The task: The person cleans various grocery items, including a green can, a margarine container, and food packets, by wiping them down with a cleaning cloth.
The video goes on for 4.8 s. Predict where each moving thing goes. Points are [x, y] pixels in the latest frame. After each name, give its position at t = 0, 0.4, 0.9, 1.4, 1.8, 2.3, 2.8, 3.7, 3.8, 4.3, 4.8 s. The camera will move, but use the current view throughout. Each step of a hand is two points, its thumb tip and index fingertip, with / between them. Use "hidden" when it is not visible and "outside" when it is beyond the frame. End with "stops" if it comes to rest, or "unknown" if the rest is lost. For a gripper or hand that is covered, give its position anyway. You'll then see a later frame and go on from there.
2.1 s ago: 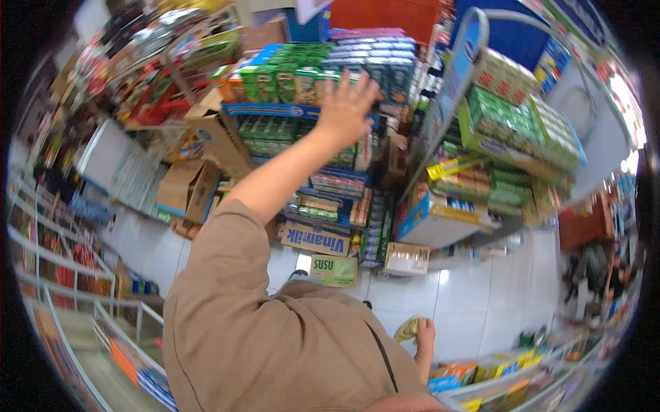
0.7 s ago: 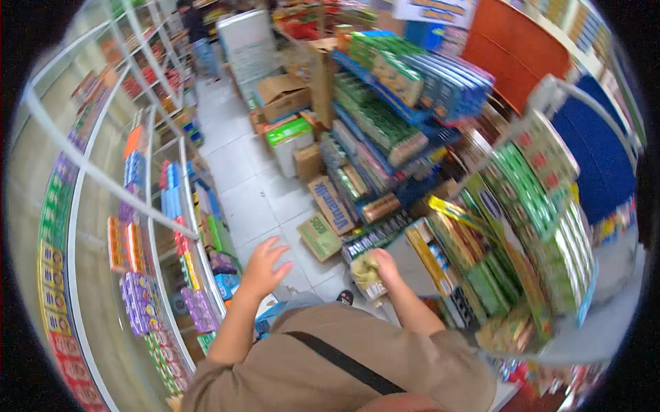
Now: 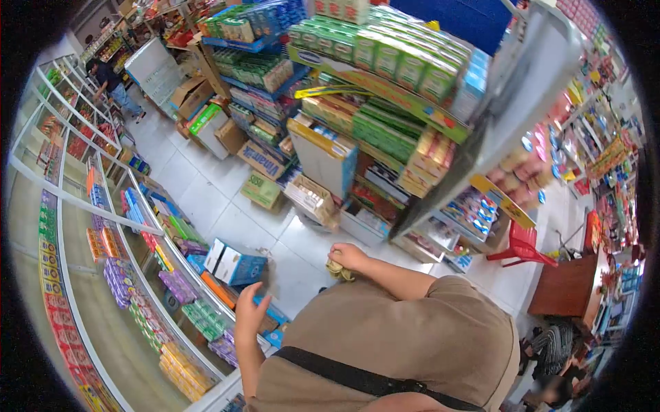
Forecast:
yellow-green cleaning cloth: [339, 269] [407, 284] [495, 291] [531, 272] [554, 263] [563, 235] [569, 212] [539, 81] [532, 82] [488, 45] [438, 16]
left hand: [268, 297]/[259, 284] [355, 304]/[345, 296] [478, 319]/[472, 311] [518, 328]/[512, 324] [566, 267]/[563, 261] [572, 214]/[568, 208] [567, 148]/[564, 143] [536, 81]/[530, 79] [528, 70]/[523, 68] [490, 40]/[485, 40] [456, 27]/[452, 30]
right hand: [329, 255]/[332, 253] [402, 288]/[399, 276] [494, 288]/[493, 286] [541, 259]/[532, 263] [559, 255]/[555, 257] [560, 244]/[556, 248] [571, 205]/[570, 207] [539, 77]/[536, 77] [532, 77]/[530, 78] [504, 67]/[504, 67] [441, 14]/[437, 15]

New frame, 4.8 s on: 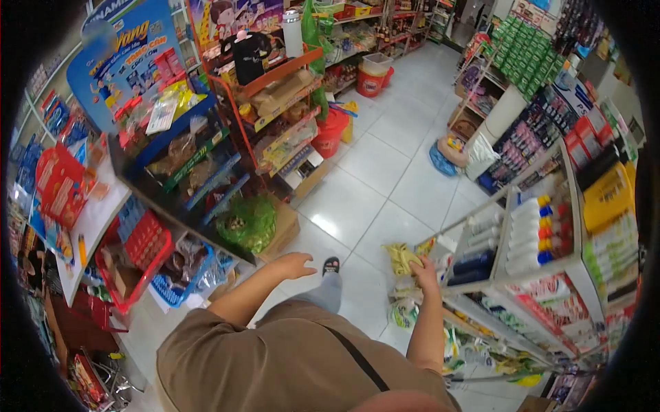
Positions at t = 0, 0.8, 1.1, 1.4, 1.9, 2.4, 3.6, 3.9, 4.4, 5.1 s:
yellow-green cleaning cloth: [402, 259] [443, 151] [448, 129] [428, 135] [430, 97] [430, 68] [386, 4] [395, 6] [409, 3] [428, 10]
green coconut milk can: hidden hidden hidden outside outside outside [380, 4] [389, 7] [405, 10] [425, 19]
left hand: [315, 272]/[310, 260] [384, 126]/[376, 124] [393, 88]/[385, 87] [374, 75]/[367, 76] [380, 22]/[377, 22] outside [387, 4]/[376, 2] [395, 4]/[387, 6] [412, 9]/[405, 7] [429, 18]/[423, 12]
right hand: [409, 266]/[411, 261] [437, 218]/[434, 218] [446, 128]/[447, 133] [431, 137]/[431, 140] [434, 105]/[435, 106] [428, 65]/[431, 65] [388, 4]/[384, 2] [396, 8]/[391, 3] [410, 6]/[408, 1] [428, 12]/[428, 10]

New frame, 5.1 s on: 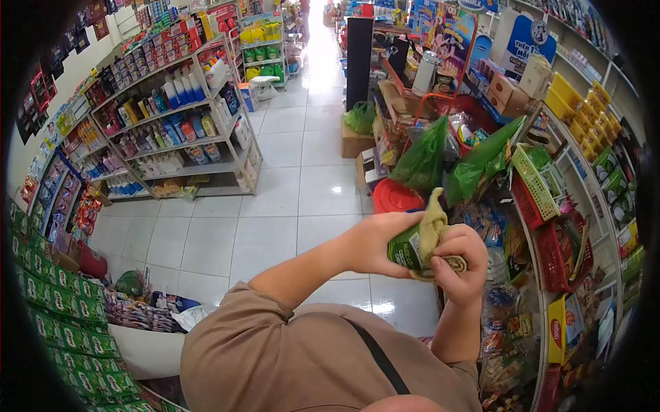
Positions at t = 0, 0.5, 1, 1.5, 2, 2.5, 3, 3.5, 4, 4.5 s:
yellow-green cleaning cloth: [434, 235] [448, 249] [491, 232] [489, 286] [488, 258] [506, 243] [495, 243] [504, 234] [477, 224] [479, 262]
green coconut milk can: [412, 248] [417, 263] [461, 273] [462, 265] [491, 252] [499, 240] [494, 249] [478, 268] [464, 269] [451, 242]
left hand: [409, 275]/[431, 214] [421, 287]/[434, 232] [469, 290]/[463, 239] [464, 279]/[462, 238] [491, 314]/[502, 262] [488, 330]/[510, 283] [485, 328]/[511, 268] [484, 304]/[483, 228] [479, 284]/[483, 244] [474, 268]/[440, 206]
right hand: [434, 260]/[439, 251] [446, 272]/[451, 264] [501, 260]/[493, 220] [480, 311]/[481, 240] [498, 273]/[508, 235] [509, 260]/[506, 234] [510, 266]/[515, 235] [488, 302]/[509, 246] [482, 266]/[481, 244] [496, 263]/[481, 237]

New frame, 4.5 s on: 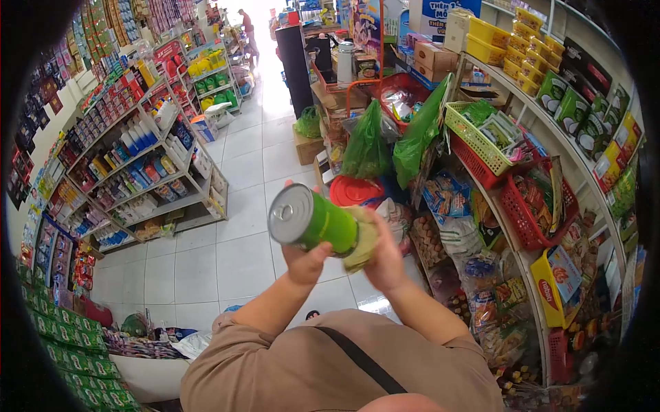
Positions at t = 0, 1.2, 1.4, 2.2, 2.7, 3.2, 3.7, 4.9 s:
yellow-green cleaning cloth: [361, 239] [373, 255] [381, 247] [367, 240] [391, 242] [430, 229] hidden [395, 171]
green coconut milk can: [312, 222] [327, 264] [335, 237] [358, 264] [375, 261] [410, 264] [404, 238] [551, 146]
left hand: [329, 245]/[295, 190] [361, 291]/[311, 230] [358, 273]/[331, 213] [365, 283]/[368, 237] [382, 285]/[384, 230] [404, 279]/[412, 227] [404, 253]/[396, 210] [396, 164]/[403, 159]
right hand: [377, 236]/[365, 211] [357, 265]/[371, 239] [362, 273]/[375, 258] [368, 258]/[364, 246] [389, 258]/[390, 247] [435, 260]/[426, 223] [407, 274]/[418, 218] [522, 140]/[561, 149]

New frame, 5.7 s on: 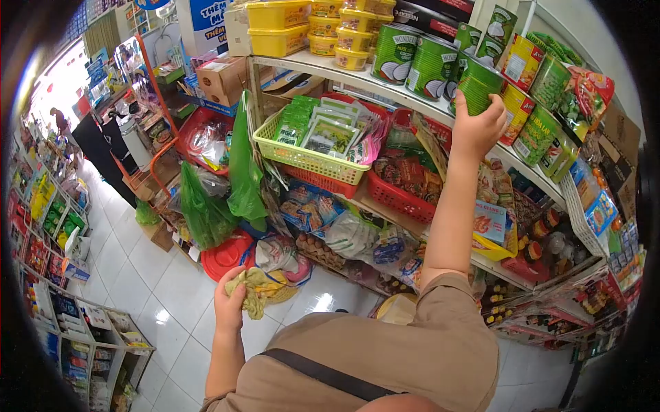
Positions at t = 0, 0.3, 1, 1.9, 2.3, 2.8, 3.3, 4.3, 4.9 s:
yellow-green cleaning cloth: [251, 288] [257, 291] [254, 298] [232, 308] [262, 283] [263, 267] [273, 267] [309, 265] [335, 262]
green coconut milk can: [431, 68] [431, 68] [433, 66] [254, 283] [231, 290] [253, 284] [282, 297] [286, 263] [308, 276]
left hand: [244, 284]/[243, 267] [251, 286]/[248, 269] [257, 298]/[248, 277] [259, 310]/[248, 276] [219, 314]/[233, 278] [232, 286]/[256, 273] [283, 292]/[274, 274] [279, 277]/[283, 250] [292, 292]/[306, 253]
right hand: [457, 91]/[493, 94] [450, 89]/[477, 92] [421, 62]/[437, 46] [286, 285]/[275, 273] [284, 281]/[282, 277] [277, 295]/[266, 284] [280, 284]/[267, 266] [316, 303]/[300, 279] [350, 273]/[336, 257]

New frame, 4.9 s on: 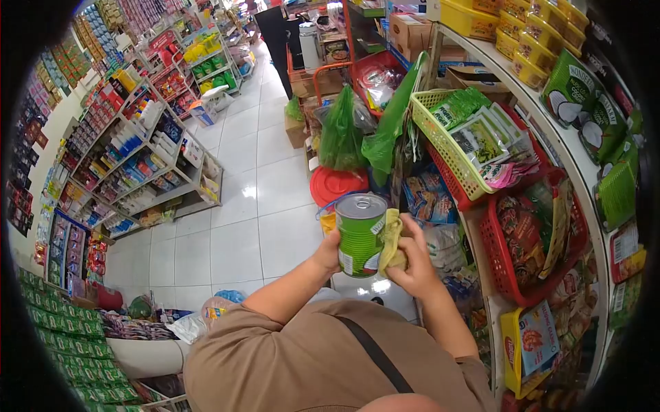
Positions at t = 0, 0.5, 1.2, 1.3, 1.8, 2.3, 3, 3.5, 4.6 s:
yellow-green cleaning cloth: [392, 243] [377, 276] [299, 256] [263, 223] [232, 226] [205, 221] [223, 230] [224, 239] [246, 220]
green coconut milk can: [361, 235] [365, 262] [281, 240] [266, 238] [246, 213] [217, 214] [222, 216] [227, 219] [237, 229]
left hand: [330, 229]/[378, 216] [353, 249]/[371, 247] [286, 224]/[299, 221] [269, 219]/[280, 217] [217, 238]/[222, 190] [199, 257]/[190, 197] [219, 241]/[209, 201] [214, 241]/[224, 204] [245, 217]/[259, 216]
right hand: [394, 264]/[395, 240] [368, 271]/[383, 227] [281, 255]/[299, 220] [269, 254]/[283, 217] [240, 223]/[257, 200] [217, 223]/[227, 197] [225, 224]/[248, 191] [227, 223]/[246, 193] [222, 240]/[210, 212]

